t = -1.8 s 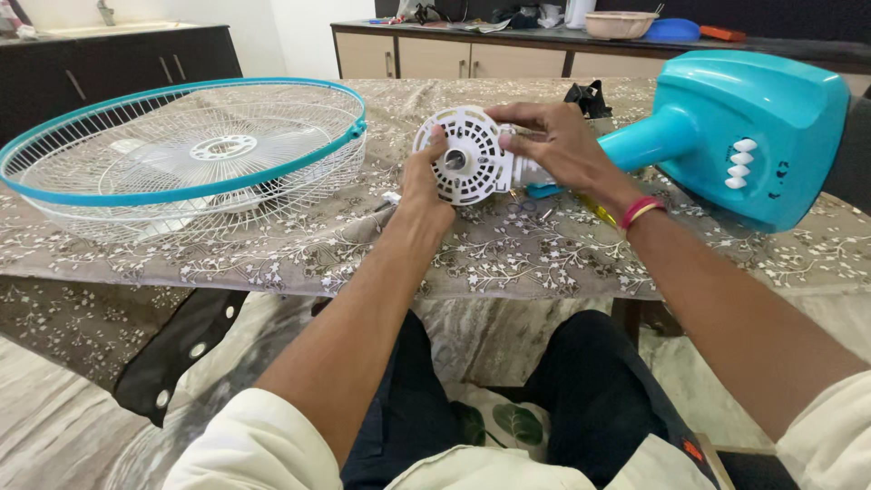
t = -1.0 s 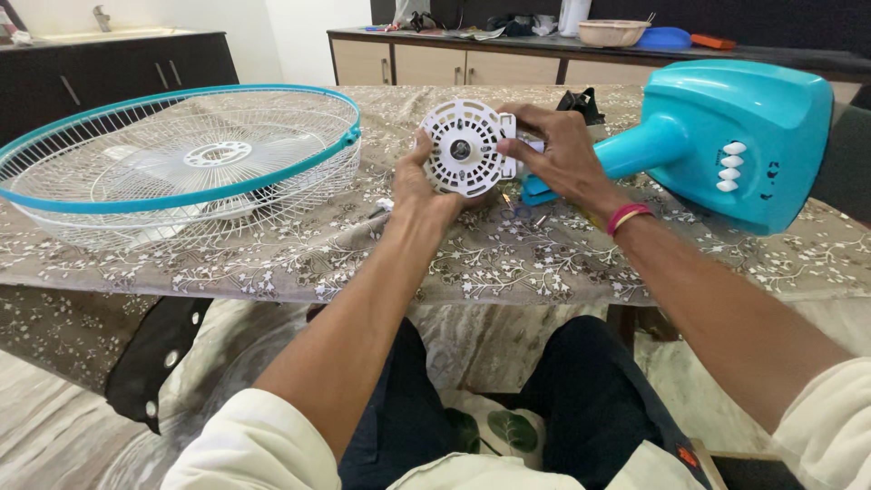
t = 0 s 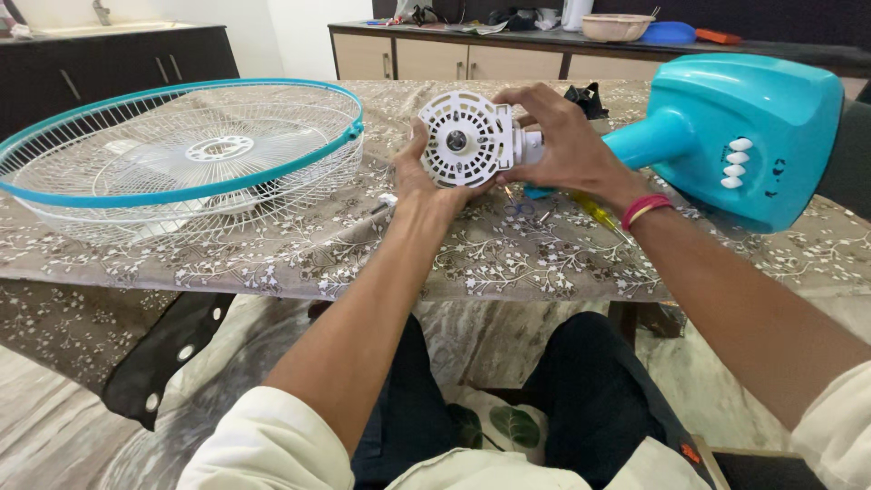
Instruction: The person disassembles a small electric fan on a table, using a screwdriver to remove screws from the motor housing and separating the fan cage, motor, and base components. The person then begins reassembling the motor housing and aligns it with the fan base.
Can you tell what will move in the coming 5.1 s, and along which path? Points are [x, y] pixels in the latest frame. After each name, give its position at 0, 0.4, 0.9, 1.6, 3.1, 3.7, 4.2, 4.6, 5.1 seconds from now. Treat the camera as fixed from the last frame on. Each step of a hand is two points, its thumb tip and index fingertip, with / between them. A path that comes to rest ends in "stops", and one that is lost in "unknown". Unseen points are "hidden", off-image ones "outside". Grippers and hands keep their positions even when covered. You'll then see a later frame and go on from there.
white fan motor housing: [465, 140] [468, 136] [463, 135] [502, 122] [488, 142] [495, 146] [484, 144] stops
left hand: [416, 125]/[449, 116] [443, 126]/[458, 125] [433, 132]/[453, 129] [470, 81]/[458, 102] [542, 179]/[494, 97] [516, 158]/[508, 92] [504, 157]/[485, 98] [505, 162]/[482, 108] [510, 163]/[487, 109]
right hand: [496, 186]/[496, 97] [501, 171]/[511, 102] [499, 162]/[493, 100] [520, 141]/[527, 62] [527, 144]/[515, 98] [531, 105]/[526, 91] [535, 113]/[511, 94] [496, 164]/[504, 109] [543, 91]/[530, 95]

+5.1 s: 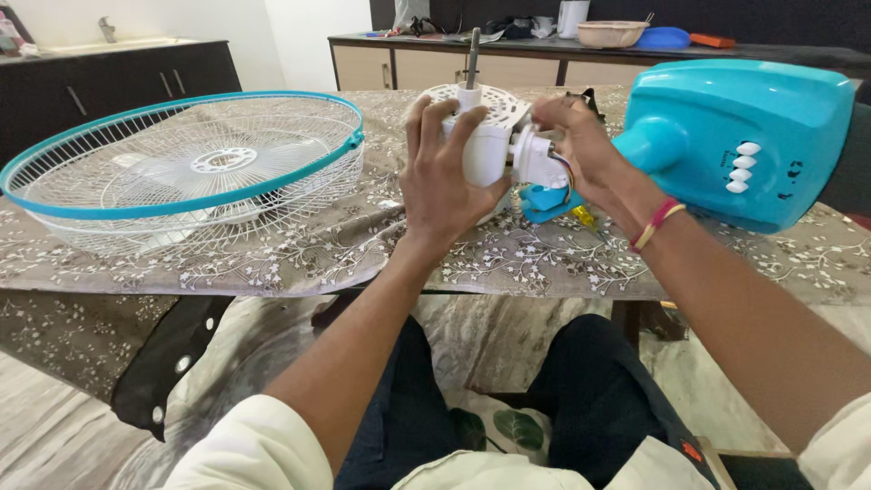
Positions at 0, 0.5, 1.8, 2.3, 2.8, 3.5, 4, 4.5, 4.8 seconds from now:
white fan motor housing: [476, 148] [467, 157] [464, 155] [474, 161] [469, 155] [453, 157] [465, 147] [465, 165] [466, 184]
left hand: [505, 169]/[482, 117] [443, 128]/[438, 133] [435, 114]/[439, 120] [437, 107]/[455, 118] [420, 104]/[460, 114] [390, 118]/[419, 130] [445, 129]/[434, 100] [446, 163]/[443, 123] [443, 170]/[449, 148]
right hand: [537, 99]/[525, 102] [530, 111]/[497, 139] [510, 95]/[480, 128] [482, 100]/[473, 118] [524, 79]/[479, 125] [510, 143]/[497, 152] [511, 135]/[491, 106] [501, 158]/[478, 121] [536, 197]/[502, 135]

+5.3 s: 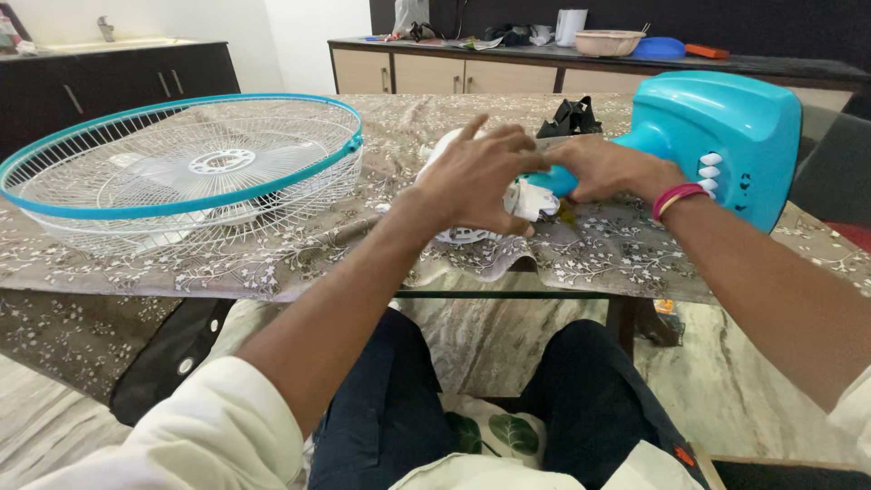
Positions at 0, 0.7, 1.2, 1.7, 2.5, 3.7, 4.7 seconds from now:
white fan motor housing: [465, 188] [442, 183] [442, 182] [442, 181] [439, 177] stops
turquoise fan base: [702, 150] [719, 141] [715, 139] [708, 140] [700, 144] stops
left hand: [524, 230]/[535, 164] [505, 203]/[480, 162] [505, 202]/[487, 165] [501, 204]/[488, 172] [497, 201]/[488, 168] [490, 198]/[485, 172] [482, 197]/[484, 173]
right hand: [570, 201]/[525, 165] [579, 170]/[538, 124] [585, 166]/[537, 127] [577, 169]/[526, 135] [569, 181]/[546, 165] [514, 150]/[512, 133] [516, 157]/[510, 146]

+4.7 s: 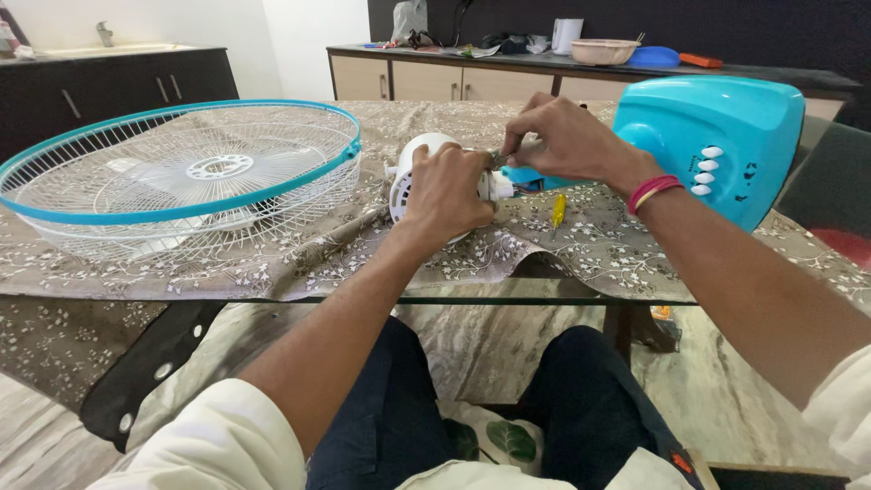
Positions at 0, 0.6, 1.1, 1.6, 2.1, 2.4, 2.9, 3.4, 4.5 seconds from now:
turquoise fan base: [694, 152] [694, 152] [718, 148] [725, 147] [713, 150] [712, 150] [698, 155] stops
small metal bolt: [498, 158] [525, 160] [535, 149] [532, 152] [521, 165] stops
left hand: [482, 203]/[484, 179] [513, 214]/[506, 159] [509, 209]/[497, 138] [513, 216]/[497, 131] [515, 218]/[506, 142] [515, 219]/[503, 154] [515, 211]/[514, 165] stops
right hand: [516, 164]/[510, 153] [530, 154]/[527, 144] [542, 143]/[543, 129] [537, 145]/[541, 134] [524, 155]/[524, 145] [532, 159]/[532, 148] [560, 156]/[552, 155] [539, 216]/[538, 206] [530, 198]/[525, 195]

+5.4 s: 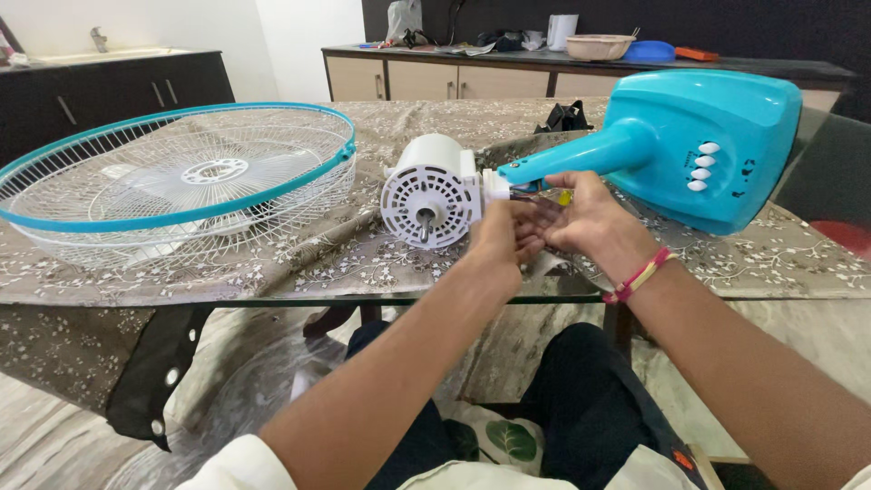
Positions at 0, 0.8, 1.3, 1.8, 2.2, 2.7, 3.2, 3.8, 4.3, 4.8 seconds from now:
yellow screwdriver: [565, 199] [565, 199] [565, 199] [573, 219] [588, 74] [530, 95] [522, 97] [513, 103] stops
left hand: [525, 202]/[527, 207] [495, 179]/[512, 192] [492, 188]/[513, 193] [489, 191]/[520, 193] stops
right hand: [553, 179]/[531, 196] [563, 164]/[537, 182] [579, 181]/[578, 191] [584, 226]/[606, 224] [597, 114]/[570, 58] [528, 132]/[527, 35] [523, 113]/[512, 44] [514, 103]/[512, 49] [524, 62]/[505, 59] [505, 83]/[503, 60]

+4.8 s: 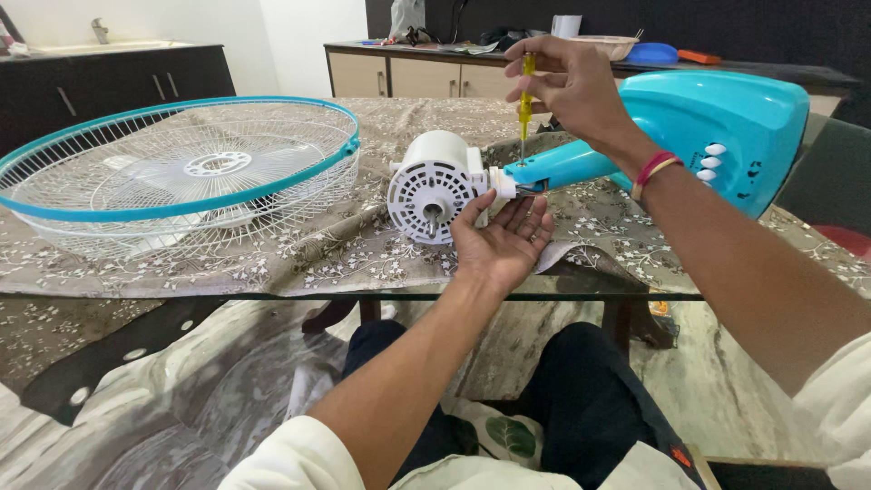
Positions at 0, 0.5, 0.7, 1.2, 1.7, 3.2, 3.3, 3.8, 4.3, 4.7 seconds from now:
yellow screwdriver: [525, 101] [525, 104] [528, 107] [524, 105] [525, 107] [532, 111] [531, 112] [529, 109] [530, 109] [532, 118]
right hand: [512, 82]/[510, 59] [515, 75]/[504, 45] [516, 86]/[509, 58] [521, 70]/[507, 57] [517, 84]/[505, 64] [518, 93]/[512, 66] [524, 79]/[510, 55] [525, 85]/[510, 55] [527, 90]/[517, 62] [527, 91]/[502, 72]

